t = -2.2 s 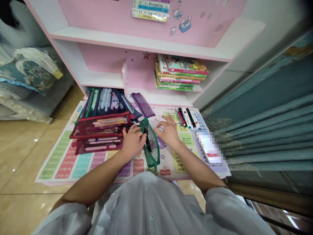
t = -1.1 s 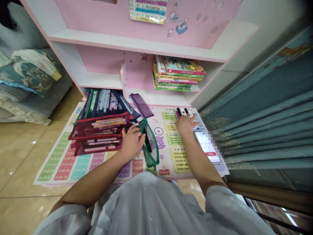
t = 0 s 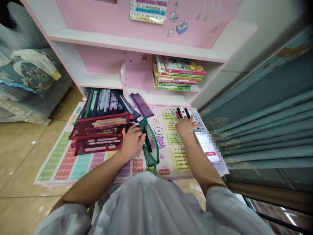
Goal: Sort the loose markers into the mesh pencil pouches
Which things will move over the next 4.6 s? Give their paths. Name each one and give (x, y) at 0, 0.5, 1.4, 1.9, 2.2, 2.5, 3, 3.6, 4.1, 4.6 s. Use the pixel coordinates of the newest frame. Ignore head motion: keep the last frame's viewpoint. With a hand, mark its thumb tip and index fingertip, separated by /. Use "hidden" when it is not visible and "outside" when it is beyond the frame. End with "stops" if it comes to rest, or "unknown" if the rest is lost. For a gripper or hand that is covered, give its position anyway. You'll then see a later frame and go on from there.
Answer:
gray marker: (175, 116) (175, 116) (164, 125) (151, 134) hidden hidden hidden hidden hidden hidden
white marker: (183, 113) (183, 113) (183, 113) (183, 113) (183, 113) (183, 113) (185, 115) (152, 133) (146, 137) (148, 143)
right hand: (180, 124)/(178, 122) (181, 123)/(180, 122) (169, 135)/(171, 139) (152, 146)/(153, 147) (149, 139)/(153, 141) (181, 117)/(184, 116) (185, 119)/(188, 119) (158, 140)/(160, 145) (146, 143)/(149, 145) (177, 120)/(179, 118)

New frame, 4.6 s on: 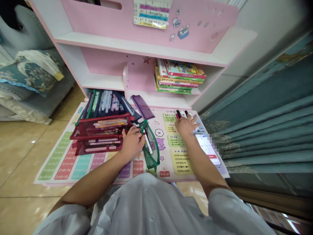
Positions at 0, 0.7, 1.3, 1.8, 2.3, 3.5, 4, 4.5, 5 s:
pink marker: (178, 117) (172, 119) (149, 140) hidden hidden hidden hidden hidden hidden
black marker: (179, 114) (179, 114) (179, 114) (179, 114) (180, 117) (172, 119) (154, 137) (149, 136) (152, 140)
right hand: (177, 121)/(179, 120) (171, 124)/(173, 126) (151, 146)/(153, 149) (174, 120)/(176, 119) (179, 122)/(183, 121) (171, 125)/(173, 128) (159, 147)/(164, 150) (150, 145)/(154, 148) (177, 121)/(178, 120)

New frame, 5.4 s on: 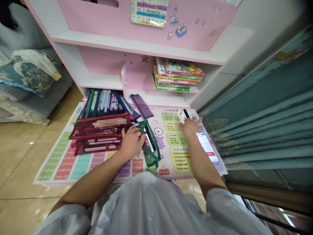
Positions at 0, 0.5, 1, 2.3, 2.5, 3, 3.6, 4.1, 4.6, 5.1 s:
white marker with pink tip: (182, 116) (180, 117) (160, 125) (149, 142) (149, 142) (149, 142) (149, 142) (149, 142) (149, 142) hidden
slim white marker: hidden hidden (179, 116) (179, 116) (179, 116) (178, 117) (177, 117) (155, 134) (152, 138) (154, 145)
right hand: (181, 123)/(185, 121) (180, 123)/(183, 122) (166, 133)/(168, 138) (175, 120)/(177, 120) (180, 120)/(181, 120) (179, 122)/(182, 122) (177, 122)/(178, 124) (160, 143)/(162, 145) (152, 143)/(153, 145) (158, 129)/(151, 123)

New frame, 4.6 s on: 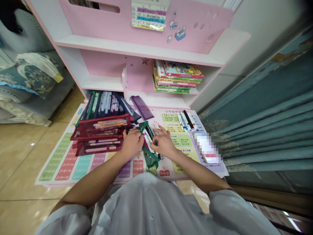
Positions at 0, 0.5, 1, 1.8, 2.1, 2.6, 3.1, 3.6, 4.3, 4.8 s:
green mesh pencil pouch: (150, 148) (148, 151) (148, 151) (148, 151) (147, 151) (147, 152) (146, 153) (145, 155) (147, 150) (146, 147)
slim white marker: (153, 139) (154, 146) (154, 146) (155, 148) (154, 150) (155, 153) (152, 155) (151, 155) (148, 152) hidden
left hand: (141, 136)/(142, 139) (144, 138)/(146, 141) (144, 138)/(147, 142) (144, 138)/(147, 142) (144, 138)/(147, 142) (145, 138)/(146, 143) (145, 144)/(149, 146) (149, 146)/(148, 146) (143, 143)/(144, 145) (138, 142)/(144, 145)
right hand: (152, 144)/(154, 146) (158, 131)/(151, 124) (158, 132)/(152, 126) (155, 141)/(155, 145) (155, 141)/(155, 145) (156, 146)/(156, 151) (154, 147)/(153, 151) (153, 147)/(153, 153) (156, 144)/(158, 150) (155, 145)/(156, 150)

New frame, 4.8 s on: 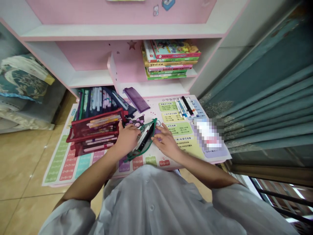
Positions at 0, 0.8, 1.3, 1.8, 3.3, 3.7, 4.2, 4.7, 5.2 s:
green mesh pencil pouch: (142, 140) (146, 138) (148, 130) (148, 127) (154, 127) stops
left hand: (134, 137)/(140, 139) (148, 125)/(153, 126) (170, 122)/(168, 124) unknown
right hand: (152, 138)/(154, 142) (162, 129)/(163, 131) (170, 125)/(170, 127) (167, 125)/(167, 126) stops

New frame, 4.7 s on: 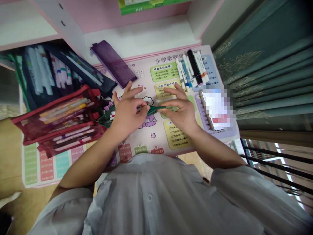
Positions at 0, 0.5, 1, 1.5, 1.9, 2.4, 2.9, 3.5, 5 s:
left hand: (147, 107)/(146, 112) (145, 108)/(145, 113) (143, 109)/(143, 113) (142, 109)/(141, 113) (139, 109)/(139, 114) (136, 109)/(137, 114) (135, 109)/(135, 114) (134, 110)/(135, 115) (130, 111)/(130, 116)

